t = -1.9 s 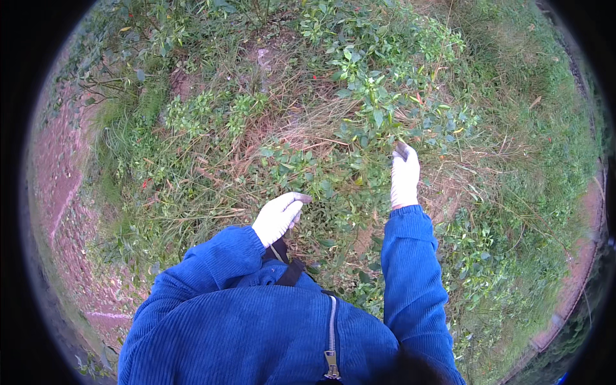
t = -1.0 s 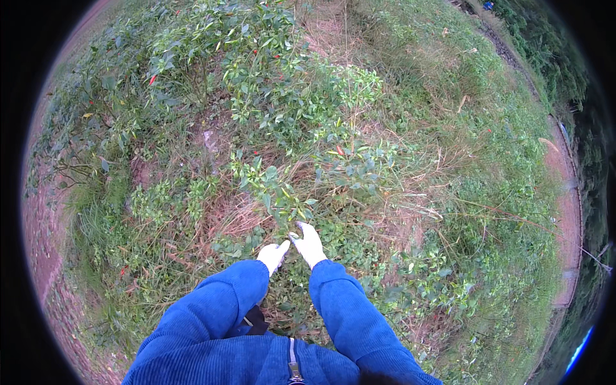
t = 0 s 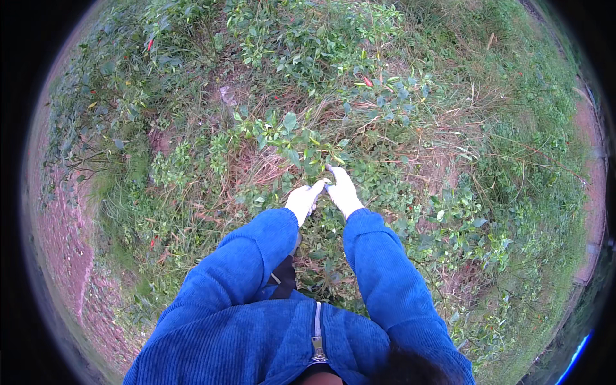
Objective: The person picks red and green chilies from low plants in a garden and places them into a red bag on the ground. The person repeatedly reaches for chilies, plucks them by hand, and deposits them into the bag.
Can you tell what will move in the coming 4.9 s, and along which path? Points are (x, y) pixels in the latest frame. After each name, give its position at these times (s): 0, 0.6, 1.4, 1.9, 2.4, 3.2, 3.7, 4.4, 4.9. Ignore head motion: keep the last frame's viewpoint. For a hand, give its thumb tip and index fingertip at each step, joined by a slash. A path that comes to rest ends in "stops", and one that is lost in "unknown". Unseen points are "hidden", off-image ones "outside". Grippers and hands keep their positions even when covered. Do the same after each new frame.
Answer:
leafy chili plant branch: (300, 144) (289, 167) (306, 160) (325, 110) (325, 110) (308, 142) (274, 178) (274, 189) (289, 158)
left hand: (322, 183)/(320, 193) (307, 195)/(310, 202) (282, 189)/(284, 191) (296, 205)/(301, 207) (305, 217)/(309, 220) (294, 190)/(303, 194) (292, 190)/(291, 192) (301, 203)/(304, 203) (301, 211)/(309, 212)
right hand: (324, 182)/(327, 167) (316, 185)/(317, 180) (337, 179)/(337, 168) (334, 170)/(339, 161) (304, 199)/(303, 200) (333, 157)/(331, 147) (303, 192)/(293, 173) (311, 197)/(305, 190) (319, 171)/(312, 159)

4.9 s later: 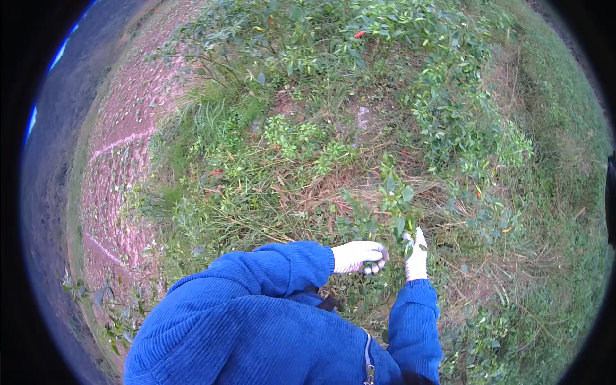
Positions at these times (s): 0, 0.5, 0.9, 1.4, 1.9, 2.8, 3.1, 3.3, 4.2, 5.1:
leafy chili plant branch: (399, 210) (365, 222) (361, 226) (362, 227) (358, 232) (356, 229) (364, 224) (366, 222) (391, 213) (441, 180)
handful of green chilies: (369, 263) (364, 257) (360, 253) (356, 248) (357, 255) (359, 269) (351, 266) (352, 264) (353, 255) (356, 276)
left hand: (381, 254)/(384, 260) (362, 230)/(359, 239) (363, 241)/(359, 242) (362, 236)/(362, 241) (366, 255)/(361, 256) (374, 268)/(370, 273) (366, 259)/(367, 266) (364, 239)/(361, 241) (367, 247)/(374, 257) (372, 275)/(382, 277)
right hand: (408, 235)/(410, 223) (376, 247)/(377, 237) (372, 251)/(372, 243) (379, 246)/(382, 239) (374, 252)/(375, 244) (381, 247)/(382, 239) (392, 248)/(396, 232) (391, 250)/(394, 236) (406, 240)/(412, 229) (414, 275)/(432, 259)

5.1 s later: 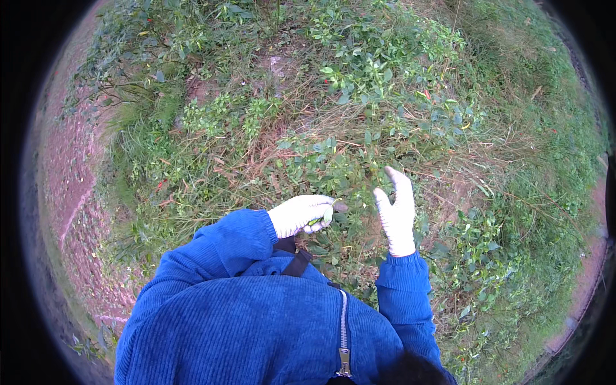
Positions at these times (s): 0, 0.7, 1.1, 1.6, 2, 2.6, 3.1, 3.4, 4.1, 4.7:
leafy chili plant branch: (369, 96) (369, 96) (369, 96) (368, 93) (321, 147) (381, 131) (360, 143) (354, 169) (351, 107) (351, 107)
handful of green chilies: (315, 220) (284, 194) (260, 202) (286, 187) (305, 183) (330, 187) (351, 190) (339, 213) (326, 230) (304, 226)
left hand: (329, 213)/(342, 211) (286, 175)/(300, 176) (249, 181)/(260, 193) (283, 166)/(294, 175) (309, 165)/(315, 167) (357, 172)/(361, 163) (365, 183)/(362, 193) (355, 205)/(353, 216) (347, 214)/(348, 227) (314, 207)/(327, 208)
right hand: (375, 197)/(387, 173) (331, 181)/(329, 163) (347, 134)/(346, 123) (372, 132)/(382, 115) (355, 161)/(356, 147) (378, 162)/(382, 151) (374, 172)/(375, 164) (366, 180)/(371, 172) (350, 217)/(356, 211) (380, 184)/(385, 160)

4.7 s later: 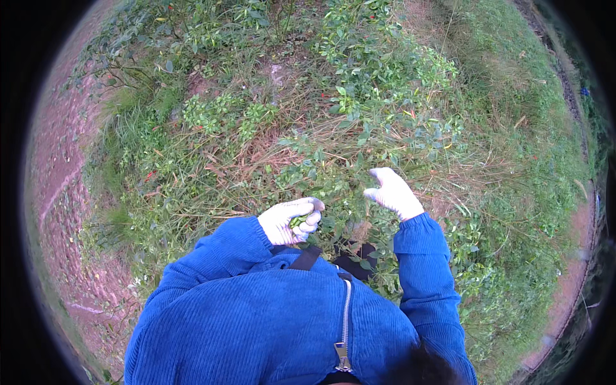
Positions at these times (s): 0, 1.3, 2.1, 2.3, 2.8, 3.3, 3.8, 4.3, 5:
leafy chili plant branch: (364, 108) (364, 108) (364, 108) (364, 108) (364, 108) (364, 108) (364, 108) (364, 108) (367, 173)
handful of green chilies: (297, 221) hidden (260, 189) (276, 204) hidden hidden hidden (341, 146) hidden
pale-leaved chili sprig: hidden hidden (312, 188) (329, 189) (361, 213) (351, 230) (345, 230) (341, 240) (352, 227)
left hand: (308, 205)/(319, 207) (324, 184)/(321, 183) (268, 168)/(274, 174) (288, 188)/(294, 189) (304, 177)/(306, 176) (323, 184)/(316, 177) (301, 160)/(298, 159) (348, 136)/(350, 134) (361, 181)/(366, 181)
right hand: (366, 193)/(372, 172) (325, 196)/(325, 190) (338, 187)/(334, 171) (349, 183)/(345, 175) (369, 201)/(369, 196) (358, 217)/(358, 213) (355, 220)/(354, 215) (357, 227)/(356, 222) (376, 194)/(386, 175)

